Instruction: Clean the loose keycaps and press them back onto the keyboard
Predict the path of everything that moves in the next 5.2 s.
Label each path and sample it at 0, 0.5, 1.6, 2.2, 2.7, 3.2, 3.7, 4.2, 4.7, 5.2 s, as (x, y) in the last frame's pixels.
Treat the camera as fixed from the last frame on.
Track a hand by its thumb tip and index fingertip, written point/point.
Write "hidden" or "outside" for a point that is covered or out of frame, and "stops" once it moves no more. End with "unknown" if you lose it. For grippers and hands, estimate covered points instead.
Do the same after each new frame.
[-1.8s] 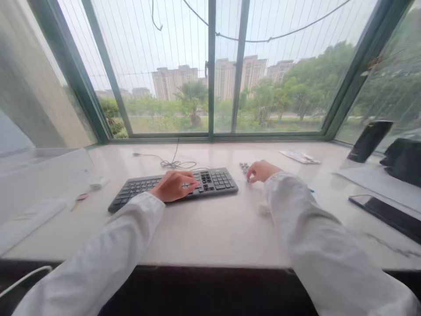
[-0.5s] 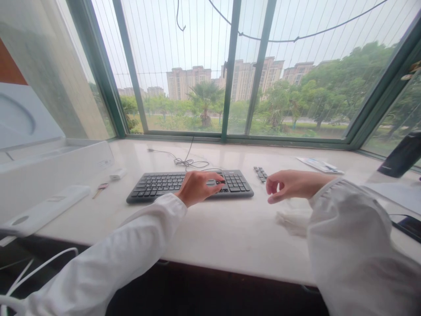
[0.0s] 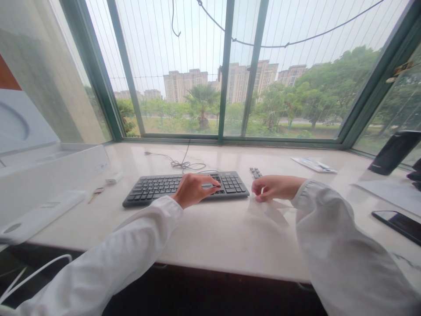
white cleaning wipe: (268, 209) (220, 177) (228, 174) (230, 176) (225, 173) (232, 173) (246, 207) (241, 216) stops
small black keycap: (219, 186) (214, 184) hidden (216, 181) (214, 178) (216, 176) (215, 179) (215, 180) (218, 184) (218, 186)
left hand: (219, 188)/(219, 186) (217, 185)/(214, 186) (214, 180)/(213, 181) (218, 182)/(217, 178) (217, 181)/(213, 177) (216, 181)/(212, 178) (215, 182)/(214, 179) (216, 183)/(212, 181) (217, 186)/(220, 184) (217, 189)/(217, 188)
right hand: (257, 203)/(257, 198) (216, 174)/(210, 176) (216, 177)/(217, 182) (218, 176)/(216, 178) (218, 175)/(216, 174) (223, 182)/(222, 183) (231, 176)/(229, 176) (218, 179)/(218, 186) (220, 183)/(222, 192) (219, 186)/(220, 190)

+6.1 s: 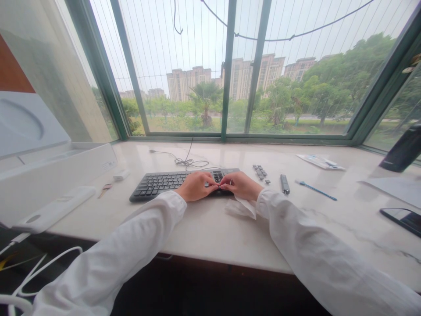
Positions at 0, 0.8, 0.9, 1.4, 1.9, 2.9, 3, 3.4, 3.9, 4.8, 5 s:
small black keycap: hidden hidden hidden hidden hidden hidden hidden hidden hidden (235, 172) (218, 179)
left hand: (218, 187)/(221, 187) (215, 189)/(218, 189) (215, 189)/(218, 190) (216, 189)/(216, 191) (216, 189)/(214, 193) (216, 190)/(209, 195) (216, 190)/(210, 196) (214, 182)/(214, 185) (219, 186)/(218, 188) (221, 182)/(221, 175) (224, 185)/(223, 177)
right hand: (221, 187)/(220, 187) (222, 188)/(220, 187) (222, 188)/(220, 187) (221, 185)/(221, 188) (221, 186)/(221, 188) (220, 187)/(222, 189) (220, 187)/(221, 189) (226, 177)/(227, 179) (270, 175)/(272, 174) (234, 172)/(238, 174) (218, 182)/(220, 186)

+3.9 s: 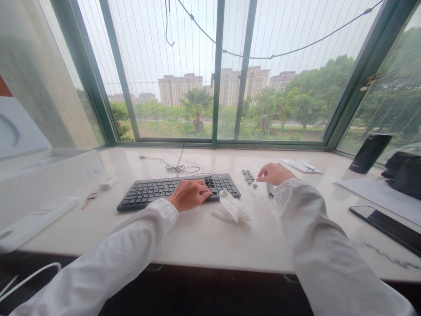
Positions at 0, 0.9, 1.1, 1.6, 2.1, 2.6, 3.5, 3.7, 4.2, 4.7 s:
white cleaning wipe: (232, 208) (232, 208) (232, 208) (234, 213) (212, 186) (209, 188) (211, 189) (212, 188) (212, 186) (207, 184)
small black keycap: hidden (225, 178) (209, 185) (212, 187) (210, 184) hidden hidden hidden hidden hidden
left hand: (210, 191)/(209, 193) (212, 188)/(212, 180) (214, 190)/(214, 182) (214, 192)/(213, 185) (211, 187)/(212, 183) (211, 185)/(207, 182) (210, 186)/(208, 183) (210, 184)/(207, 182) (209, 184)/(208, 181) (208, 180)/(207, 177)
right hand: (258, 179)/(259, 179) (224, 177)/(227, 179) (208, 187)/(211, 191) (238, 220)/(230, 209) (215, 179)/(210, 184) (209, 185)/(209, 190) (208, 182)/(212, 193) (209, 181)/(215, 190) (211, 180)/(217, 188) (210, 179)/(207, 185)

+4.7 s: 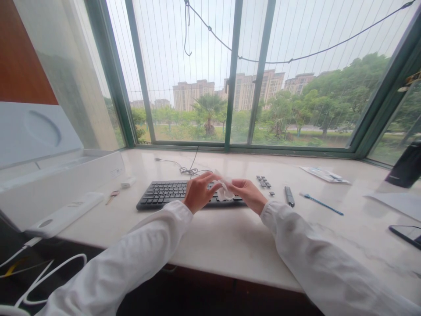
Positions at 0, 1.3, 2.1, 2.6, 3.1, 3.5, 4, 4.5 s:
white cleaning wipe: (223, 189) (239, 201) (251, 234) stops
small black keycap: hidden (223, 184) (224, 189) (222, 190) stops
left hand: (223, 185)/(221, 181) (225, 187)/(221, 184) (224, 192)/(225, 189) (219, 189)/(223, 188) (219, 193)/(223, 193) (219, 194)/(223, 194) stops
right hand: (226, 184)/(222, 189) (236, 201)/(240, 204) (224, 189)/(225, 193) (223, 192)/(226, 197) (222, 192)/(227, 197) (222, 193)/(227, 198) (223, 193)/(224, 196) (223, 192)/(224, 193)

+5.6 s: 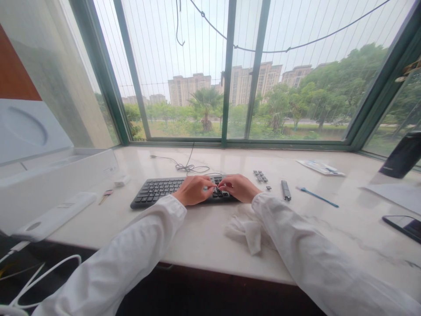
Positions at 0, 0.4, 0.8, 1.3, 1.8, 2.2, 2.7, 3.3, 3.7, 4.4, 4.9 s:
left hand: (213, 188)/(217, 187) (213, 189)/(218, 188) (214, 192)/(220, 191) (214, 193)/(220, 192) (214, 192)/(220, 192) (213, 192)/(220, 192) (214, 192)/(218, 193) (216, 193)/(216, 197) (217, 194)/(214, 198) (209, 184)/(215, 183) (211, 186)/(217, 187)
right hand: (221, 188)/(219, 189) (222, 189)/(220, 190) (223, 190)/(221, 190) (222, 190)/(220, 190) (222, 189)/(221, 189) (222, 190)/(221, 190) (221, 189)/(221, 190) (220, 190)/(221, 190) (218, 192)/(221, 191) (254, 174)/(255, 175) (272, 190)/(268, 185)

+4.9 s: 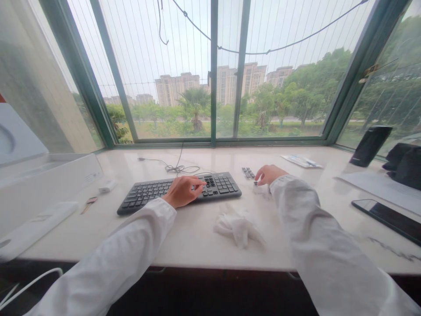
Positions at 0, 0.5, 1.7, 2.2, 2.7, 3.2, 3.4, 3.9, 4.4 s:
white cleaning wipe: (237, 226) (237, 226) (222, 184) (211, 183) (210, 184) (211, 177) stops
small black keycap: (256, 183) (214, 186) (209, 185) (206, 181) (208, 181) (207, 179) stops
left hand: (201, 186)/(207, 186) (214, 191)/(215, 183) (210, 187)/(209, 183) (209, 184)/(207, 180) (208, 184)/(206, 178) (209, 182)/(206, 176) (207, 181)/(207, 173) (207, 179)/(206, 174) (207, 181)/(207, 177)
right hand: (259, 185)/(256, 181) (217, 191)/(216, 191) (219, 177)/(222, 178) (210, 179)/(211, 182) (207, 180)/(208, 182) (207, 177)/(206, 176) (210, 173)/(206, 173) (208, 178)/(205, 172) (209, 175)/(208, 176)

